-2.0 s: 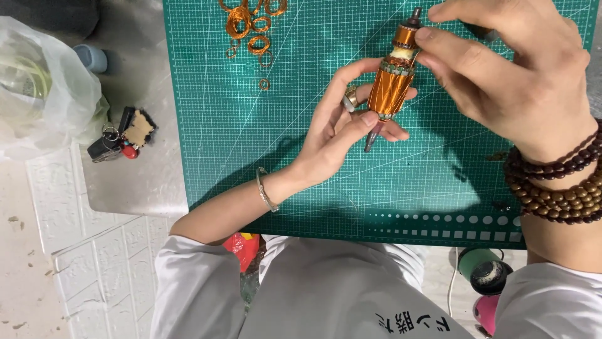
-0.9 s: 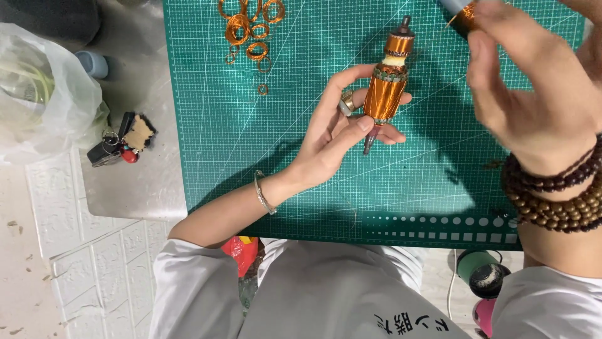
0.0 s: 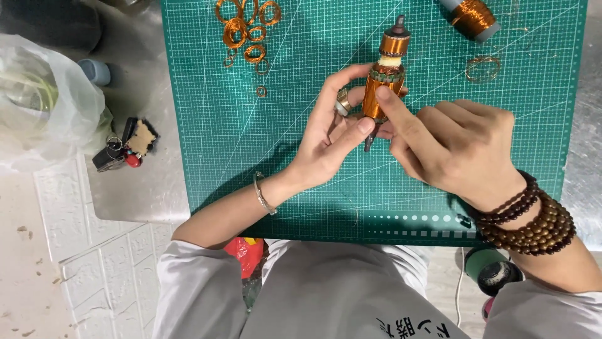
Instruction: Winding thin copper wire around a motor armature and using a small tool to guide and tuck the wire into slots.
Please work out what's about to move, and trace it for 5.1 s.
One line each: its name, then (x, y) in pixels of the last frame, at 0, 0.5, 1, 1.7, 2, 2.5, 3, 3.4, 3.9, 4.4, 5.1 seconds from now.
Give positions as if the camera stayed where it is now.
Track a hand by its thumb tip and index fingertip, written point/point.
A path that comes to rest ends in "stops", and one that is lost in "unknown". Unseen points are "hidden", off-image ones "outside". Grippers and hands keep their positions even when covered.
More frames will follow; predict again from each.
copper-wound motor armature: (385, 85) (378, 80) (382, 82) (392, 98) (389, 96) (372, 91) (373, 91) (375, 88) (370, 86) stops
left hand: (369, 123)/(370, 71) (362, 116)/(365, 66) (360, 115)/(376, 70) (367, 124)/(388, 84) (361, 123)/(385, 82) (355, 105)/(379, 85) (359, 106)/(374, 74) (360, 104)/(377, 74) (355, 102)/(374, 72) (358, 103)/(373, 71) (359, 101)/(370, 67)
right hand: (401, 117)/(382, 91) (400, 129)/(377, 105) (404, 129)/(379, 103) (410, 108)/(431, 96) (404, 121)/(413, 115) (386, 123)/(383, 130) (389, 124)/(385, 133) (386, 123)/(379, 131) (382, 118)/(380, 128) stops

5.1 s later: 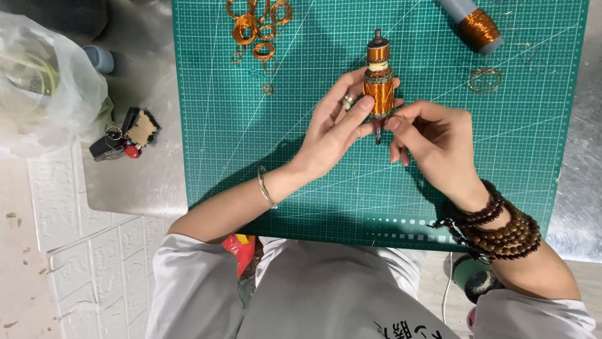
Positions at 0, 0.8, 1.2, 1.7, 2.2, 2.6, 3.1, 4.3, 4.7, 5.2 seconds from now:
copper-wound motor armature: (378, 89) (381, 85) (381, 89) (370, 89) (371, 101) (368, 103) (371, 102) (346, 79) (351, 81) (354, 78)
left hand: (368, 104)/(380, 71) (371, 106)/(375, 69) (369, 104)/(379, 67) (372, 97)/(370, 68) (378, 104)/(368, 89) (384, 108)/(369, 91) (382, 109)/(370, 91) (350, 79)/(342, 66) (359, 85)/(348, 67) (361, 89)/(347, 71)
right hand: (391, 120)/(385, 131) (392, 129)/(388, 139) (388, 126)/(384, 135) (394, 120)/(381, 125) (387, 112)/(383, 94) (382, 112)/(387, 103) (389, 110)/(387, 112) (463, 77)/(458, 80) (423, 80)/(413, 59) (371, 83)/(372, 81)

